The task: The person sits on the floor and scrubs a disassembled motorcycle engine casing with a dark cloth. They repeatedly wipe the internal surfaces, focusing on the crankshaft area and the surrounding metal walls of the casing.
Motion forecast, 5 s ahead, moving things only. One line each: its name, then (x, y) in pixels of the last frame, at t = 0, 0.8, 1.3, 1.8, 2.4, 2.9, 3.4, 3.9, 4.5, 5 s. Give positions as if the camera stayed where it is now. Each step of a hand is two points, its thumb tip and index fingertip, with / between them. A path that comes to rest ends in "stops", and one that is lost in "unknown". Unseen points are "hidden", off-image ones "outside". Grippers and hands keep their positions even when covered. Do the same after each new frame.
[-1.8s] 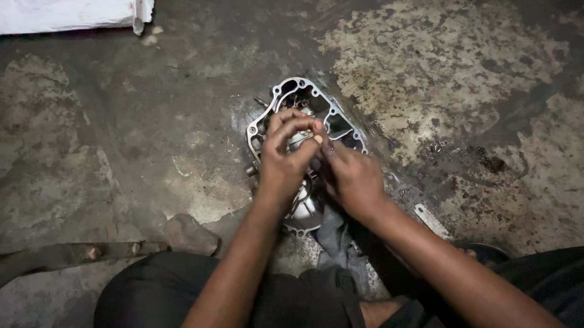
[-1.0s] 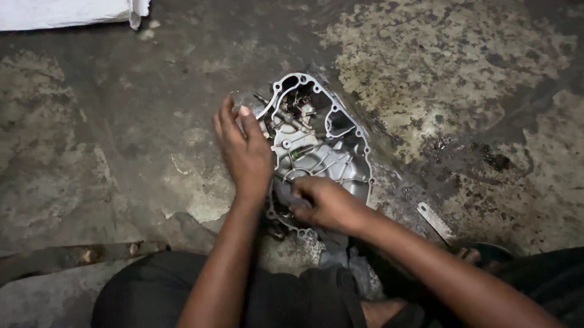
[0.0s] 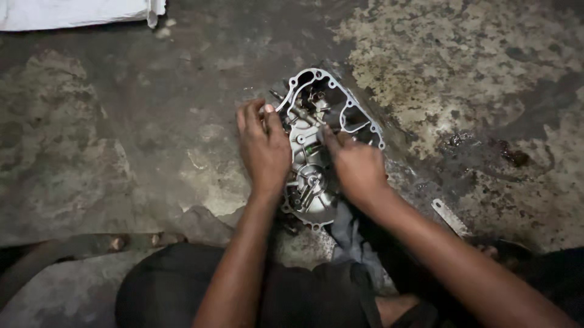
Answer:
dark grey cloth: (344, 208) (339, 209) (344, 196) (359, 173) (320, 207) (319, 191) (319, 206) (303, 217) (326, 194) (328, 188)
left hand: (269, 110)/(262, 101) (268, 106)/(264, 100) (265, 108)/(265, 104) (245, 108)/(259, 106) (225, 117)/(248, 113) (194, 113)/(235, 104) (177, 119)/(213, 109) (261, 141)/(269, 145) (246, 133)/(253, 137) (256, 135)/(265, 138)
right hand: (337, 157)/(326, 128) (331, 165)/(325, 131) (340, 147)/(351, 132) (372, 112)/(381, 112) (296, 161)/(298, 151) (308, 162)/(307, 158) (318, 176)/(324, 173) (285, 169)/(269, 148) (338, 157)/(339, 152) (340, 145)/(340, 141)

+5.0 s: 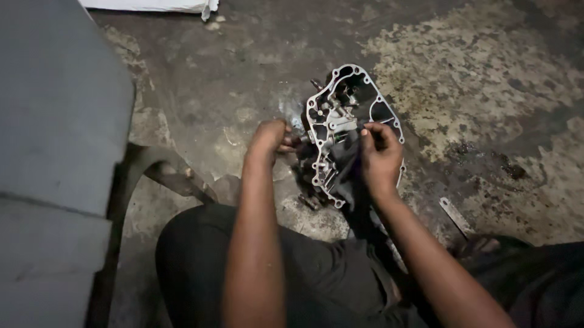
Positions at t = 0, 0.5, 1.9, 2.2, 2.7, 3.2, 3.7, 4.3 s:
dark grey cloth: (349, 169) (349, 168) (343, 165) (338, 180) (335, 177) (331, 184) (337, 178) (331, 174)
left hand: (283, 126)/(290, 130) (290, 122)/(303, 131) (284, 102)/(290, 107) (289, 88)/(294, 84) (302, 92)/(302, 84) (300, 98)/(299, 90) (302, 95)/(302, 87) (303, 93)/(306, 88)
right hand: (364, 131)/(363, 129) (366, 134)/(366, 131) (349, 132)/(350, 127) (328, 156)/(328, 148) (331, 163)/(316, 133) (319, 144)/(324, 145) (326, 138)/(337, 134) (318, 134)/(326, 140)

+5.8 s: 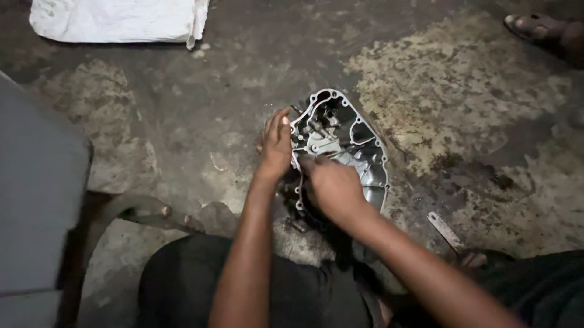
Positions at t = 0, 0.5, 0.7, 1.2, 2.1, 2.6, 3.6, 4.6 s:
dark grey cloth: (319, 205) (328, 202) (337, 199) (320, 193) (324, 188) (353, 202) (350, 187) (345, 160)
silver metal engine casing: (338, 159) (341, 158) (342, 159) (338, 159) (350, 165) (353, 165) (351, 161) (349, 161)
left hand: (285, 120)/(287, 110) (286, 120)/(292, 112) (287, 120)/(295, 113) (283, 122)/(289, 110) (301, 128)/(283, 103) (309, 129)/(292, 100) (302, 129)/(296, 101) (303, 126)/(287, 101)
right hand: (313, 181)/(305, 162) (329, 174)/(308, 160) (337, 163)/(320, 145) (298, 142)/(299, 135) (311, 173)/(305, 139) (315, 171)/(314, 168) (307, 143)/(304, 133) (348, 108)/(353, 115)

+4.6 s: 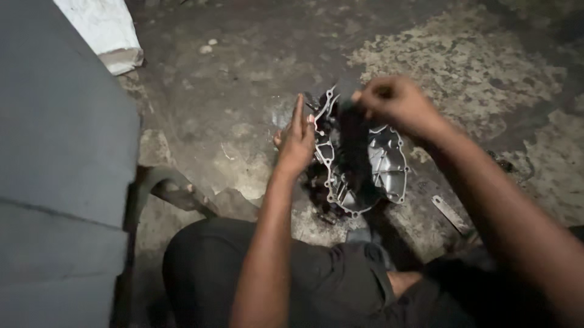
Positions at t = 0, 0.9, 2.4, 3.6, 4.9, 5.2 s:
dark grey cloth: (353, 150) (353, 169) (344, 165) (354, 139) (363, 146) (370, 146)
left hand: (311, 120)/(296, 97) (310, 122)/(305, 103) (310, 121)/(309, 102) (311, 119)/(313, 104) (317, 115)/(311, 94) (384, 120)/(374, 104)
right hand: (356, 101)/(361, 108) (318, 144)/(325, 140) (327, 122)/(338, 114) (383, 82)/(387, 90) (383, 137)/(370, 93) (381, 136)/(373, 87)

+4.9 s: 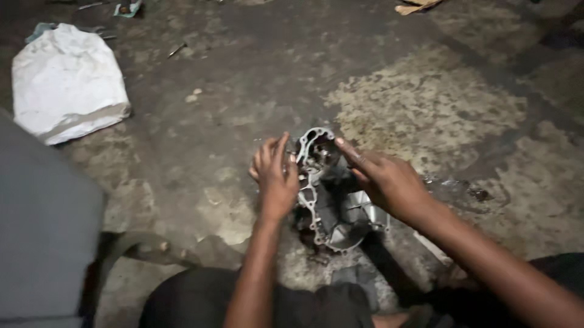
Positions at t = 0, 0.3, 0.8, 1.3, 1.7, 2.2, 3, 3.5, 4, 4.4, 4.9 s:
dark grey cloth: (338, 187) (345, 185) (346, 184) (351, 166) (331, 179) (362, 175) (355, 183) (359, 188) (362, 187) (363, 190) (363, 192)
left hand: (296, 157)/(289, 137) (354, 162)/(345, 147) (336, 155)/(337, 158) (295, 149)/(289, 144) (293, 151)/(288, 143) (291, 151)/(282, 139) (291, 152)/(283, 139) (291, 149)/(281, 136) (292, 151)/(286, 138) stops
right hand: (357, 176)/(339, 138) (356, 174)/(341, 132) (348, 185)/(337, 159) (355, 122)/(359, 120) (305, 138)/(299, 130) (376, 153)/(379, 155) (369, 160)/(377, 161) (370, 178)/(389, 174) (373, 175)/(379, 162) (371, 175)/(386, 171) (374, 179)/(382, 168)

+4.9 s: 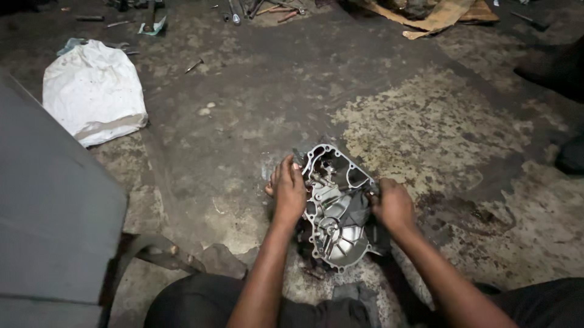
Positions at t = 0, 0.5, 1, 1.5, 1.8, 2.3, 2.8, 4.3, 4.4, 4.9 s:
dark grey cloth: (363, 210) (362, 210) (397, 183) (364, 180) (381, 204) (391, 218) (384, 231) (392, 189) (385, 186) (370, 195)
left hand: (297, 167)/(292, 155) (296, 167)/(290, 155) (295, 165)/(293, 154) (293, 163)/(291, 152) (292, 161)/(287, 151) (292, 166)/(288, 155) (295, 169)/(286, 159) (295, 169)/(282, 150) (296, 169)/(281, 151) (298, 169)/(294, 170)
right hand: (374, 198)/(382, 187) (368, 196)/(381, 186) (425, 165)/(426, 164) (380, 210)/(372, 172) (390, 222)/(385, 199) (402, 211)/(406, 182) (394, 239)/(396, 231) (400, 206)/(406, 194) (383, 216)/(395, 192) (375, 226)/(373, 214)

